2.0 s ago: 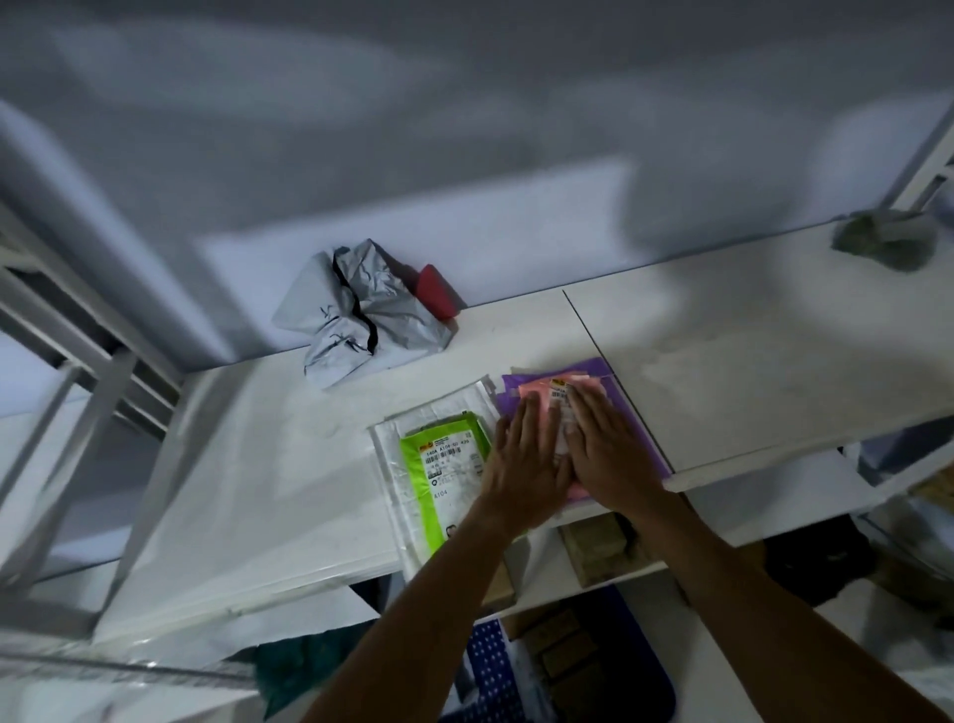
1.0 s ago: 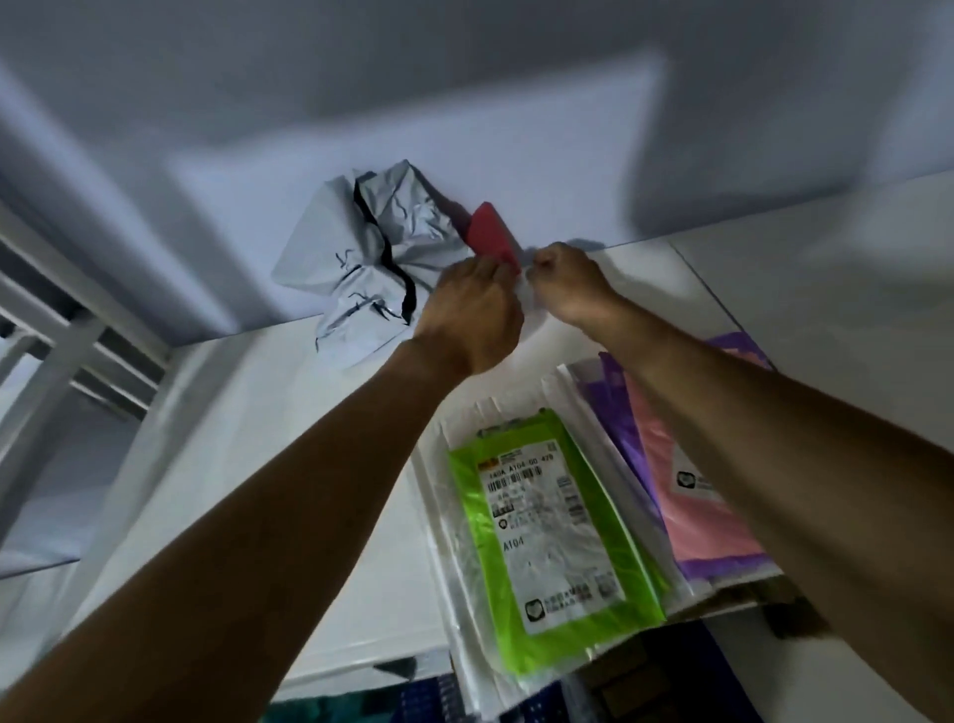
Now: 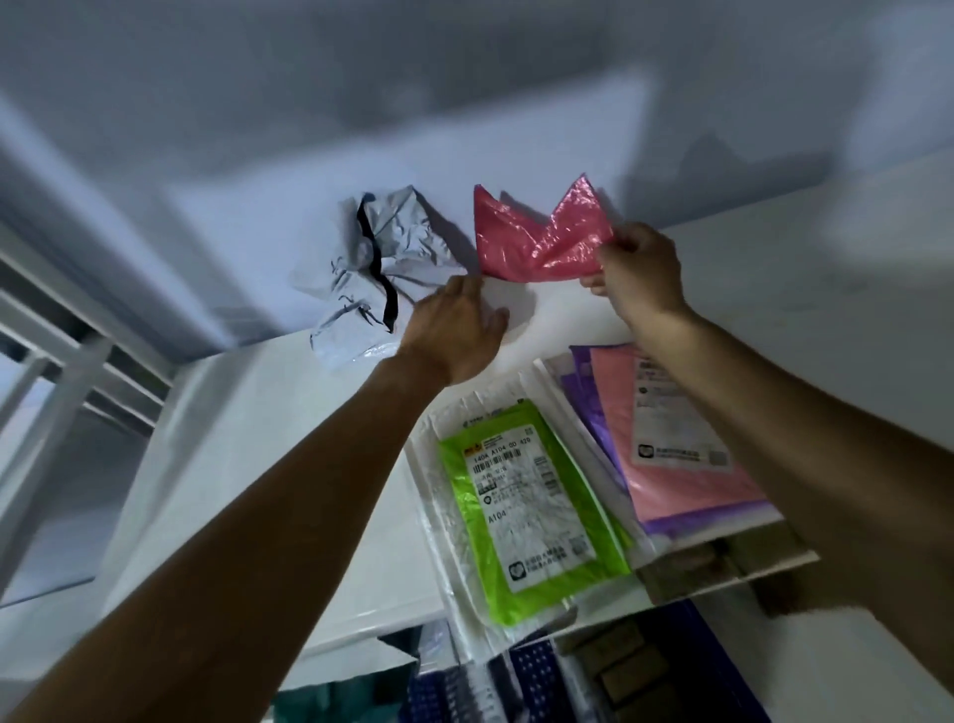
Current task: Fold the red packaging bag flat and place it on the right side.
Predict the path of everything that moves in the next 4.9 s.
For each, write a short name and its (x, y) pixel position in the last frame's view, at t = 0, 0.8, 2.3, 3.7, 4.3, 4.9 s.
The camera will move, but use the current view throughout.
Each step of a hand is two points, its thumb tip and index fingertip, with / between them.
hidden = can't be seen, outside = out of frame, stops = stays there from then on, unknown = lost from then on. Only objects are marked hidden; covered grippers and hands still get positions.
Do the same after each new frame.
red packaging bag: (543, 247) (416, 466) (100, 532) (125, 676) (307, 544) (307, 545)
left hand: (503, 309)/(480, 283) (291, 385)/(312, 378) (138, 583)/(117, 531) (117, 527)/(141, 540) (339, 566)/(305, 507) (343, 581)/(315, 519)
right hand: (607, 253)/(589, 252) (530, 428)/(521, 440) (254, 397)/(255, 418) (249, 564)/(261, 541) (359, 464)/(376, 427) (305, 509)/(296, 475)

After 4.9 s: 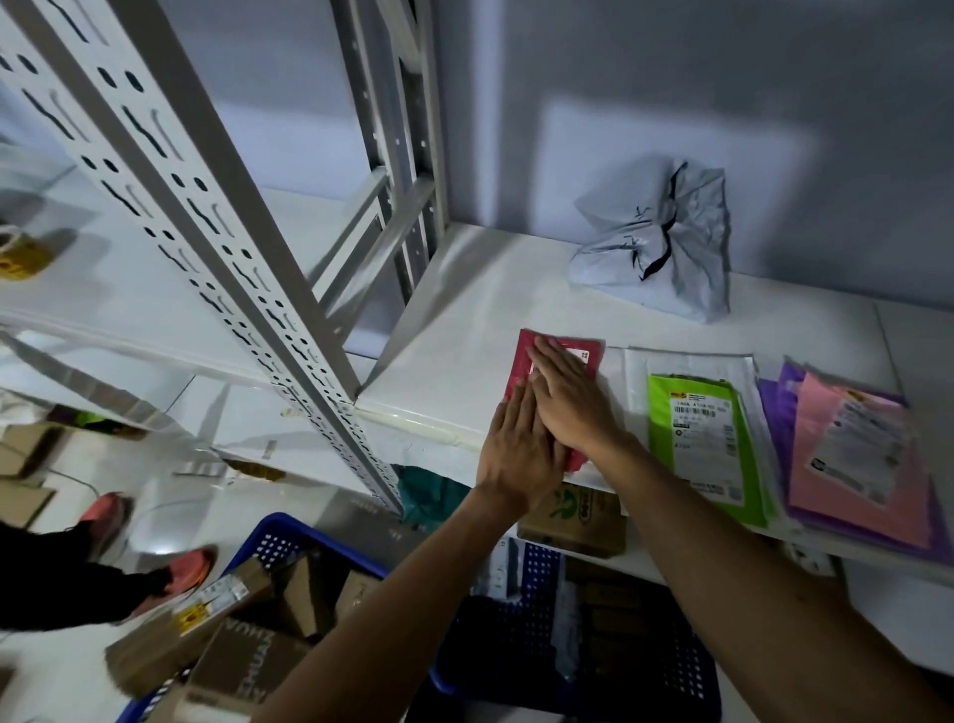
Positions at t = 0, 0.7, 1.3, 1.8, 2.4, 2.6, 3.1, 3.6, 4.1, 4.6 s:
red packaging bag: (552, 395) (554, 394) (550, 395) (549, 395) (549, 395) (550, 395) (550, 398) (555, 399) (663, 384) (857, 432)
left hand: (574, 429)/(548, 382) (582, 451)/(552, 387) (577, 455)/(542, 392) (584, 446)/(534, 388) (587, 443)/(533, 388) (585, 442)/(531, 389) (571, 432)/(532, 388) (548, 386)/(553, 390) (606, 380)/(607, 370) (801, 432)/(795, 421)
right hand: (537, 372)/(531, 346) (527, 394)/(538, 357) (518, 410)/(522, 372) (526, 386)/(523, 350) (530, 367)/(535, 337) (536, 361)/(546, 340) (583, 403)/(589, 395) (582, 421)/(570, 416) (706, 421)/(691, 415) (932, 457)/(927, 459)

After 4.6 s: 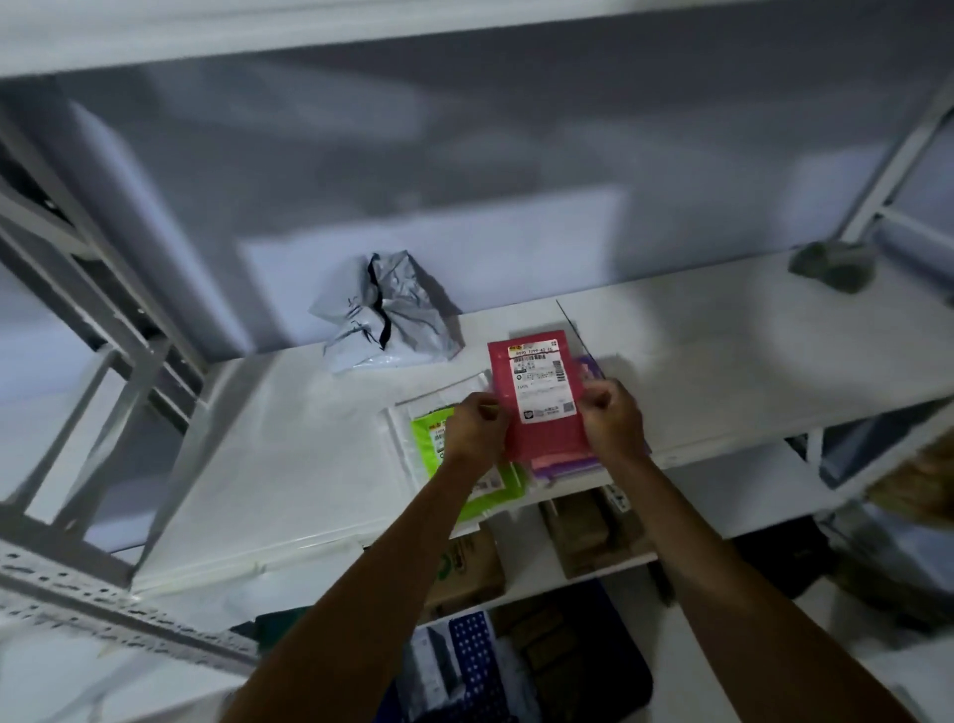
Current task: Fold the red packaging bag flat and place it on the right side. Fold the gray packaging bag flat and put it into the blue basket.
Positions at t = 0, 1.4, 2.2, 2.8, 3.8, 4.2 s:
red packaging bag: (538, 395) (553, 412) (564, 401) stops
gray packaging bag: (382, 315) (382, 315) (382, 315) (371, 309) (268, 413) (247, 378)
left hand: (509, 413)/(504, 407) (561, 419)/(548, 386) (390, 375)/(378, 348) (334, 355)/(329, 333) (182, 398)/(206, 419) (128, 332)/(147, 357)
right hand: (578, 390)/(582, 392) (559, 399)/(559, 382) (413, 364)/(419, 361) (376, 320)/(378, 323) (311, 420)/(315, 413) (300, 336)/(319, 340)

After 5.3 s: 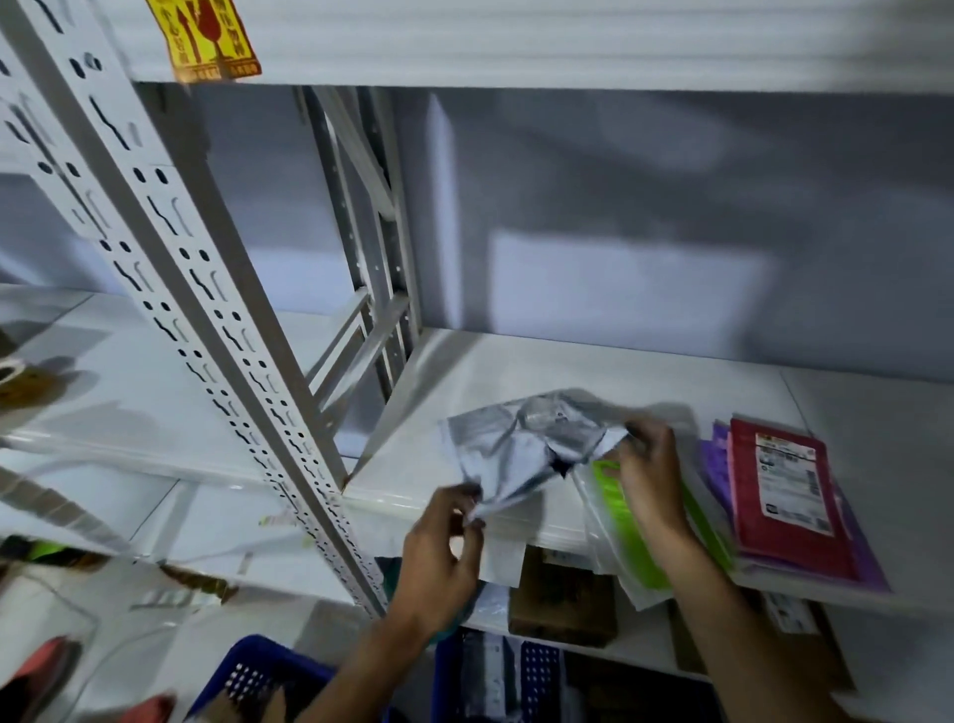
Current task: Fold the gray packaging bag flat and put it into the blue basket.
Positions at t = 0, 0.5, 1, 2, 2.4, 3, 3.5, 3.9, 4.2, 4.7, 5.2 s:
gray packaging bag: (528, 449) (543, 493) (548, 497) (510, 444) (494, 447) (519, 453) (500, 454) (498, 453) (497, 453) (498, 455) (499, 461)
left hand: (477, 518)/(481, 502) (515, 563)/(525, 560) (500, 447)/(472, 430) (466, 458)/(463, 477) (422, 426)/(414, 435) (511, 481)/(490, 416) (489, 458)/(476, 416) (501, 456)/(474, 412) (496, 458)/(475, 412) (482, 436)/(471, 415) (482, 434)/(487, 402)
right hand: (609, 436)/(618, 429) (593, 512)/(581, 538) (548, 583)/(546, 596) (549, 468)/(538, 468) (510, 465)/(511, 484) (485, 446)/(490, 418) (491, 452)/(494, 436) (506, 454)/(516, 432) (516, 459)/(535, 435) (498, 431)/(513, 417) (487, 434)/(498, 416)

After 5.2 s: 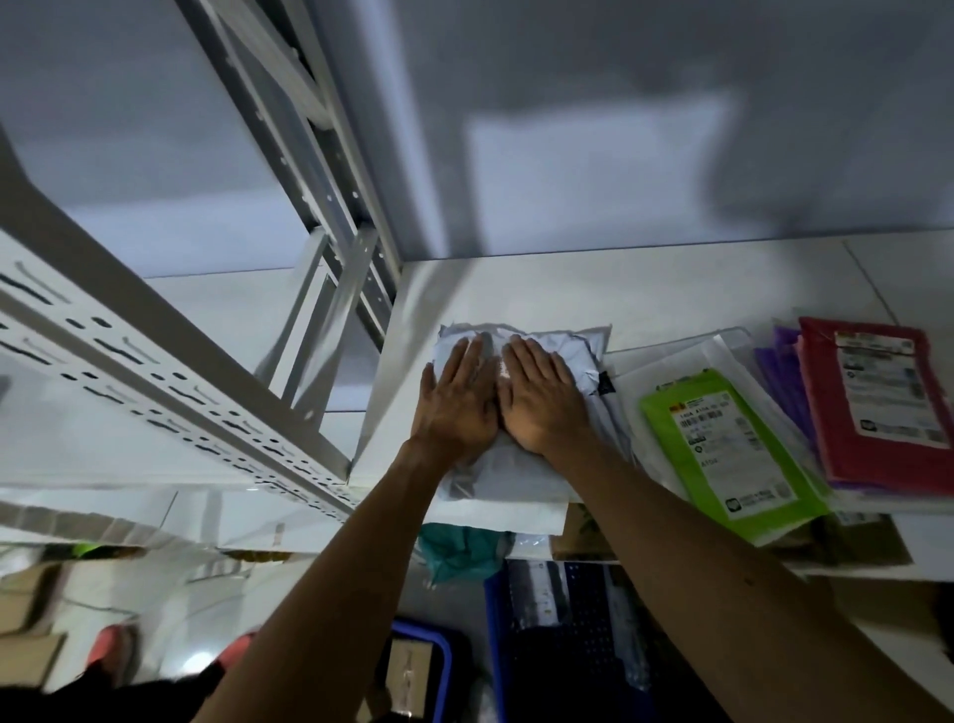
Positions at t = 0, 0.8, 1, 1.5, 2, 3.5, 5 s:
gray packaging bag: (522, 411) (523, 410) (521, 410) (516, 410) (514, 396) (505, 404) (515, 441)
left hand: (498, 388)/(496, 347) (497, 398)/(497, 376) (491, 432)/(486, 396) (499, 424)/(489, 394) (507, 438)/(479, 397) (471, 440)/(474, 424) (449, 507)/(450, 519)
right hand: (503, 385)/(511, 358) (500, 439)/(504, 400) (496, 445)/(505, 397) (540, 451)/(577, 407) (530, 512)/(525, 483) (557, 426)/(559, 420) (596, 509)/(591, 456)

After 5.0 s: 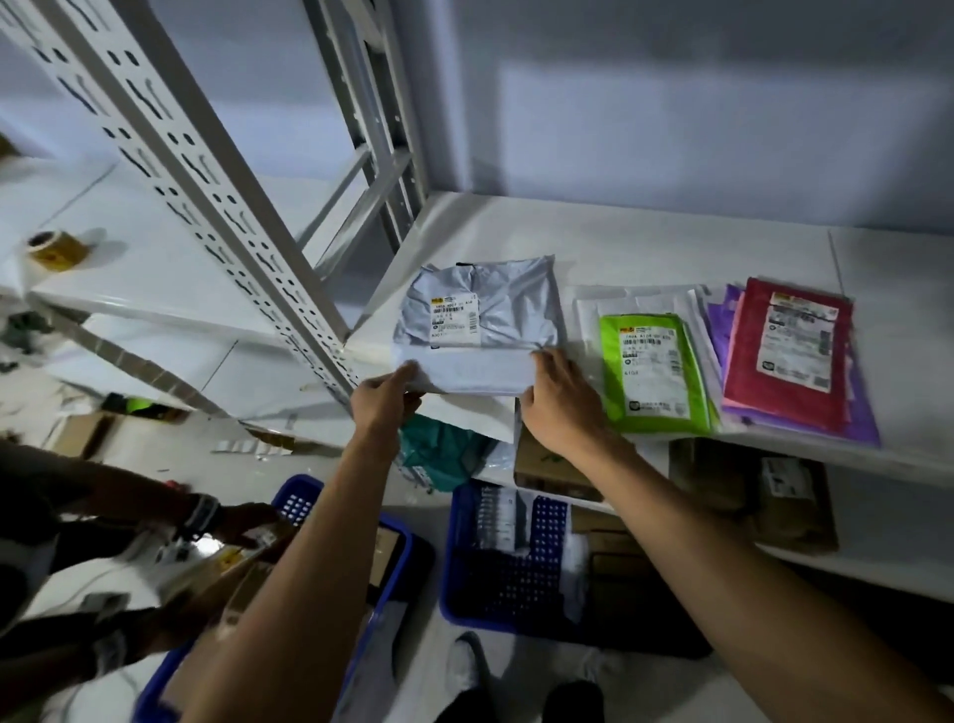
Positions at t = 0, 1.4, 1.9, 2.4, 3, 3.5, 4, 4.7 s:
gray packaging bag: (477, 325) (500, 501) (509, 524) (515, 555) (511, 571) (503, 581) stops
left hand: (416, 367)/(416, 379) (446, 551)/(448, 548) (480, 561)/(472, 553) (488, 575)/(484, 576) (487, 594)/(478, 597) (484, 595)/(475, 593) (492, 558)/(486, 557) (491, 595)/(483, 597)
right hand: (528, 387)/(536, 349) (553, 559)/(553, 567) (544, 560)/(548, 552) (538, 577)/(542, 577) (538, 591)/(543, 602) (533, 606)/(534, 602) (520, 557)/(535, 557) (524, 622)/(536, 614)

